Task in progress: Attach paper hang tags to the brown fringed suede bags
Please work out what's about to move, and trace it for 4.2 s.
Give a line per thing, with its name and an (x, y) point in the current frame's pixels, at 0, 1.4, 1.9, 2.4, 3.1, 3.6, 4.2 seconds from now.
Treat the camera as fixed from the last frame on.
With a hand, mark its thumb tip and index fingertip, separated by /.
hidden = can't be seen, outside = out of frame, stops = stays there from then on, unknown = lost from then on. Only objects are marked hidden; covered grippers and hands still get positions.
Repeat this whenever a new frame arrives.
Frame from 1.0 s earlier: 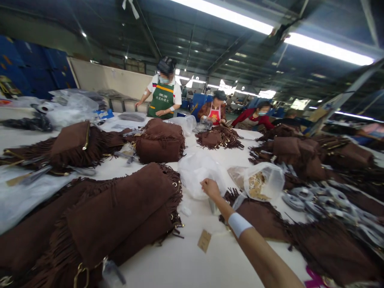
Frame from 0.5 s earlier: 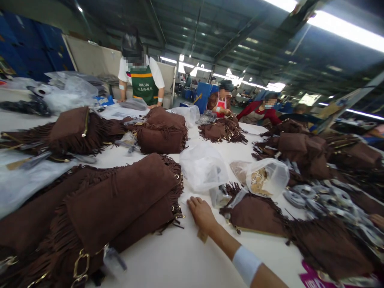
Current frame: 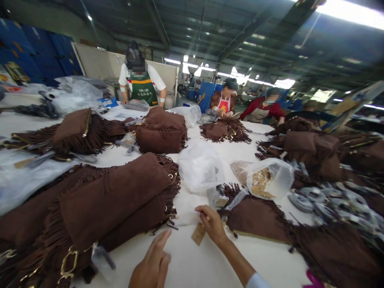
small clear plastic sleeve: (187, 218) outside outside outside outside outside outside
left hand: (165, 254)/(169, 236) outside unknown
right hand: (202, 213)/(197, 212) outside outside outside outside outside outside

